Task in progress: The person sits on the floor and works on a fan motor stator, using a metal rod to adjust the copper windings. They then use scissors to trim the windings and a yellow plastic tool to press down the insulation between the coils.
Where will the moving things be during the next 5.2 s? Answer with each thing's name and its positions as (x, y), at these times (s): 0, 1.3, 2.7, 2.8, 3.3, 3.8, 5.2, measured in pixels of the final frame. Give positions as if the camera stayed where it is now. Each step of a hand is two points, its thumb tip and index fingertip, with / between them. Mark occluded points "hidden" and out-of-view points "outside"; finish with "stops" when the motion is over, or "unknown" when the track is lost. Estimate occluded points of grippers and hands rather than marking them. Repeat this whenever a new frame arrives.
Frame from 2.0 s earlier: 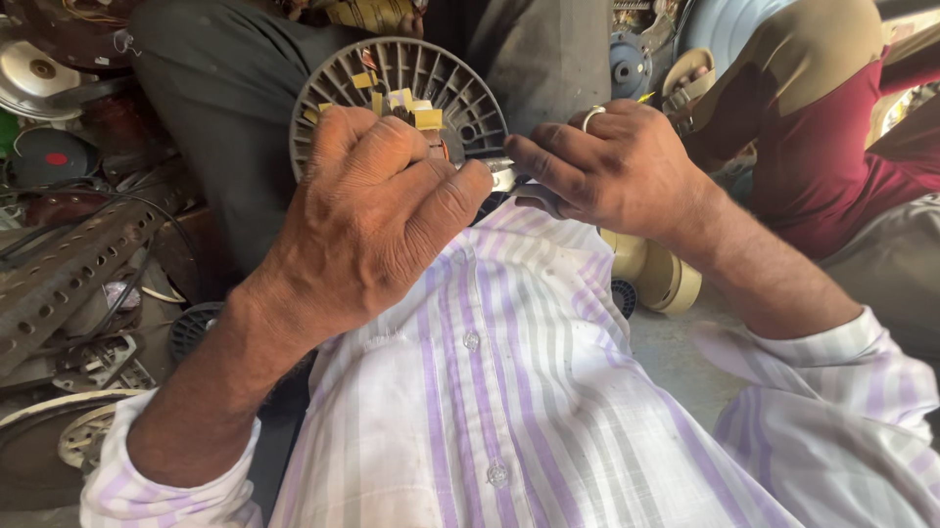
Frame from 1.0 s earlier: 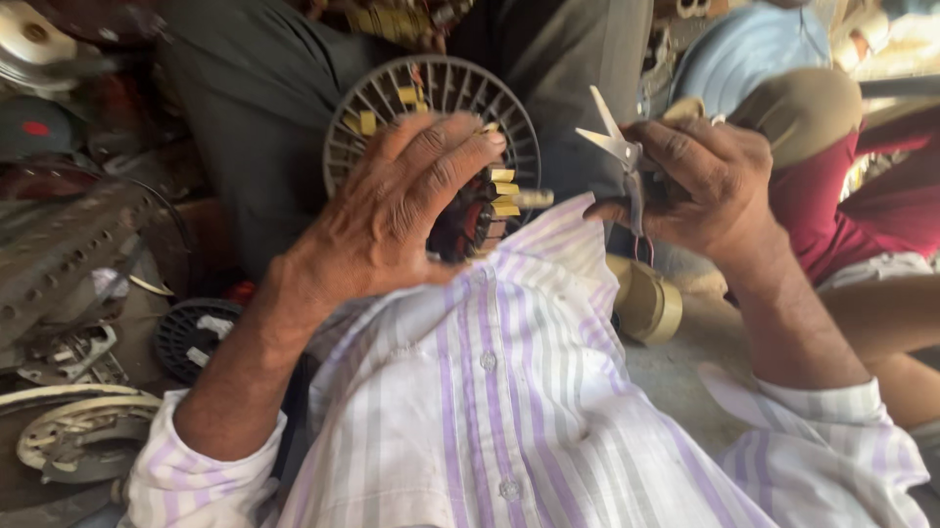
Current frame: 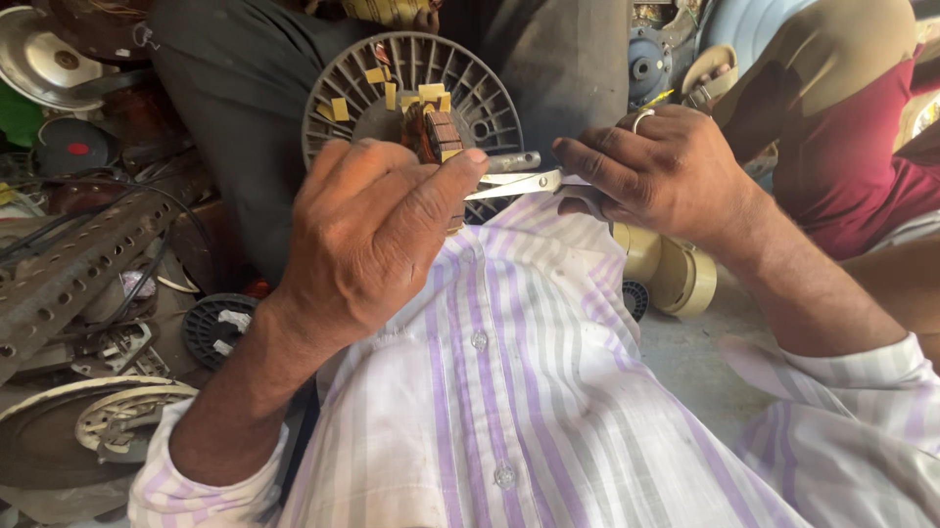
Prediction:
gray-handled metal scissors: (546, 182) (525, 174) (628, 127) (613, 143) (655, 158) (581, 181) (598, 92)
fan motor stator with copper windings: (438, 155) (424, 174) (480, 176) (506, 169) (597, 125) (544, 152) (441, 186)
left hand: (460, 191)/(477, 144) (372, 183)/(341, 164) (491, 162)/(501, 147) (522, 186)/(527, 153) (721, 298)/(749, 238) (503, 179)/(531, 126) (472, 246)/(442, 105)
right hand: (568, 203)/(560, 144) (558, 221)/(554, 144) (780, 168)/(596, 191) (765, 172)/(579, 201) (790, 211)/(632, 226) (594, 282)/(566, 195) (572, 187)/(605, 70)

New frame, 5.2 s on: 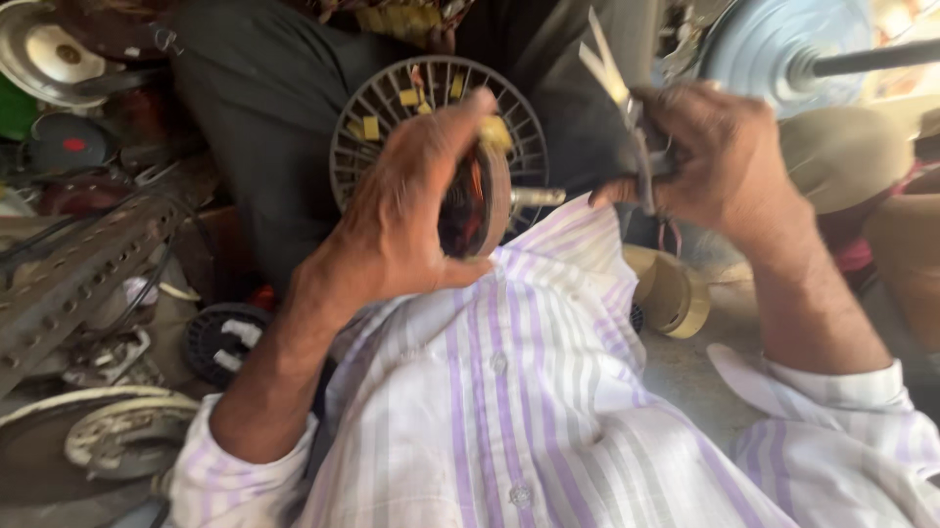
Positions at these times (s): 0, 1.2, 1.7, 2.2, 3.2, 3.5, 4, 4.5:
gray-handled metal scissors: (632, 114) (539, 201) (559, 194) (584, 192) (553, 158) (629, 137) (596, 193) (567, 178)
fan motor stator with copper windings: (476, 198) (523, 164) (522, 164) (498, 152) (519, 136) (507, 182) (464, 198) (500, 189)
left hand: (492, 259)/(484, 117) (545, 255)/(601, 209) (533, 240)/(565, 206) (487, 225)/(515, 172) (507, 191)/(545, 142) (514, 211)/(503, 33) (469, 262)/(480, 130) (498, 188)/(534, 137)
right hand: (598, 206)/(640, 93) (596, 212)/(579, 159) (582, 218)/(586, 157) (601, 247)/(607, 178) (574, 201)/(578, 146) (614, 223)/(643, 156) (593, 242)/(609, 163) (591, 221)/(582, 151)

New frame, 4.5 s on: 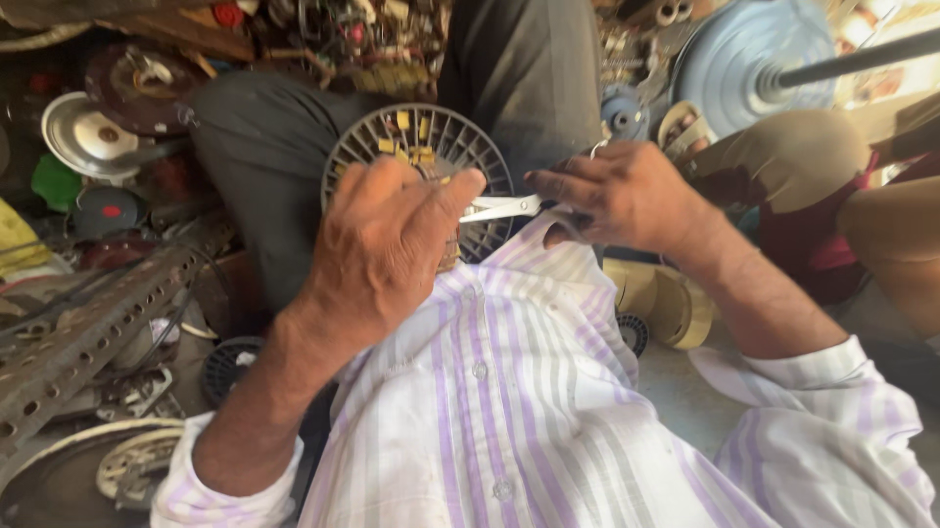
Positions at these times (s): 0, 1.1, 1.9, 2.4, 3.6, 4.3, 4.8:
gray-handled metal scissors: (527, 205) (491, 219) (480, 209) (584, 174) (516, 236) (509, 253) (607, 200)
fan motor stator with copper windings: (444, 220) (435, 201) (438, 219) (459, 226) (454, 189) (444, 187) (453, 192)
left hand: (452, 219)/(473, 174) (447, 226)/(461, 204) (437, 207)/(428, 187) (461, 282)/(447, 144) (490, 258)/(497, 250) (480, 265)/(481, 251) (426, 231)/(400, 196)
right hand: (555, 243)/(537, 181) (528, 271)/(500, 196) (520, 261)/(502, 196) (567, 239)/(589, 155) (537, 254)/(528, 203) (538, 270)/(518, 214) (639, 263)/(549, 233)

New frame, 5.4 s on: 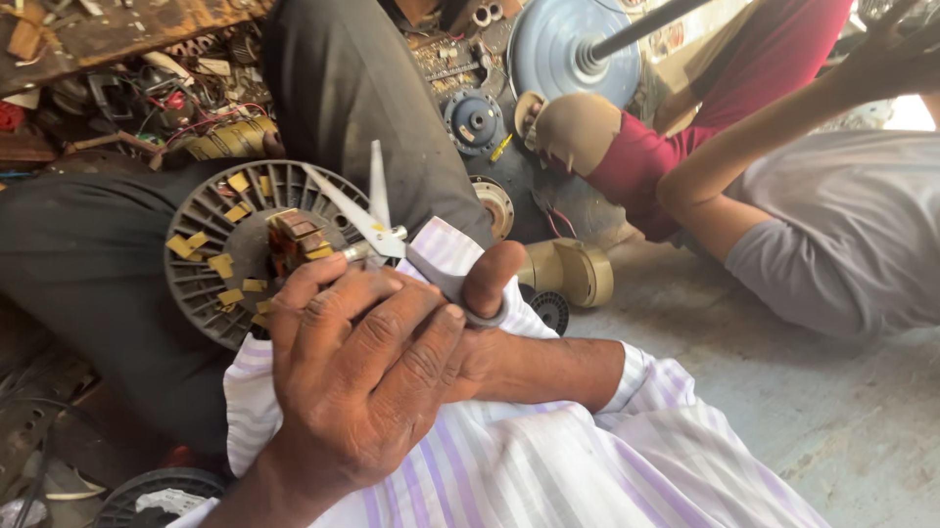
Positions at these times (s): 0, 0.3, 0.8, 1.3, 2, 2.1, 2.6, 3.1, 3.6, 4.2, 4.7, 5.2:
gray-handled metal scissors: (388, 245) (384, 248) (396, 269) (421, 245) (365, 258) (359, 263) (333, 264) (388, 240) (350, 252) (408, 169) (373, 239) (372, 241)
fan motor stator with copper windings: (298, 252) (298, 252) (298, 252) (296, 275) (297, 304) (299, 306) (310, 307) (307, 303) (305, 311) (294, 284) (317, 290) (306, 286)
left hand: (450, 341)/(449, 311) (462, 339)/(462, 306) (417, 290)/(379, 274) (289, 286)/(259, 249) (278, 275)/(272, 279) (272, 275)/(267, 285) (280, 274)/(273, 287) (277, 271)/(279, 250) (290, 263)/(285, 271) (321, 341)/(187, 239) (306, 318)/(241, 255) (309, 326)/(222, 235)
right hand: (522, 267)/(399, 312) (528, 273)/(410, 312) (522, 302)/(408, 298) (422, 322)/(414, 237) (417, 296)/(364, 239) (413, 299)/(353, 242) (395, 286)/(337, 242) (426, 287)/(379, 226) (409, 296)/(345, 238) (416, 251)/(401, 175) (403, 286)/(348, 227) (395, 265)/(362, 219)

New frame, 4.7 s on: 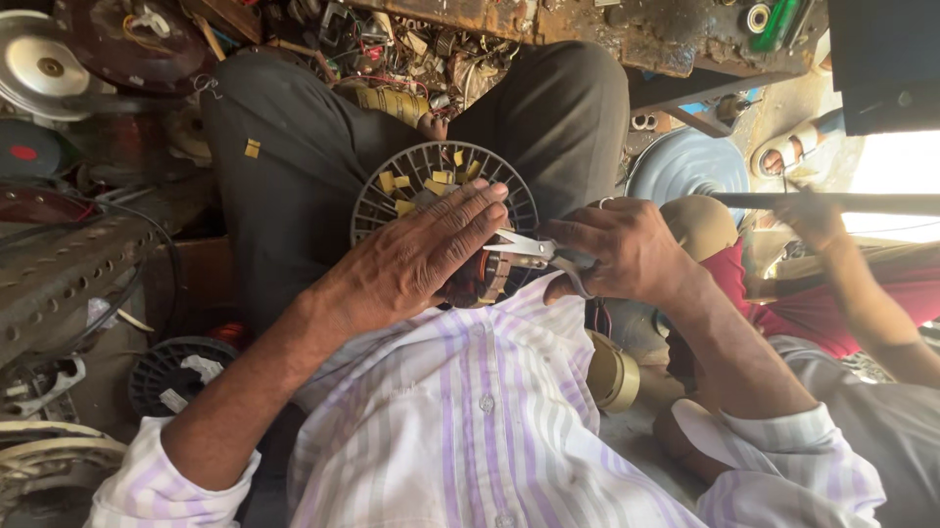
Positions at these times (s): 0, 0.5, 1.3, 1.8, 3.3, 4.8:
gray-handled metal scissors: (542, 249) (540, 252) (562, 11) outside outside outside
fan motor stator with copper windings: (477, 264) (476, 256) (477, 238) stops
left hand: (460, 283)/(497, 209) (463, 291)/(494, 185) (492, 120)/(468, 18) (327, 130)/(332, 113) (313, 142)/(306, 136) (356, 112)/(351, 86)
right hand: (551, 304)/(544, 231) (557, 283)/(566, 232) (578, 57)/outside outside (583, 99)/(591, 65) (575, 68)/(596, 30)

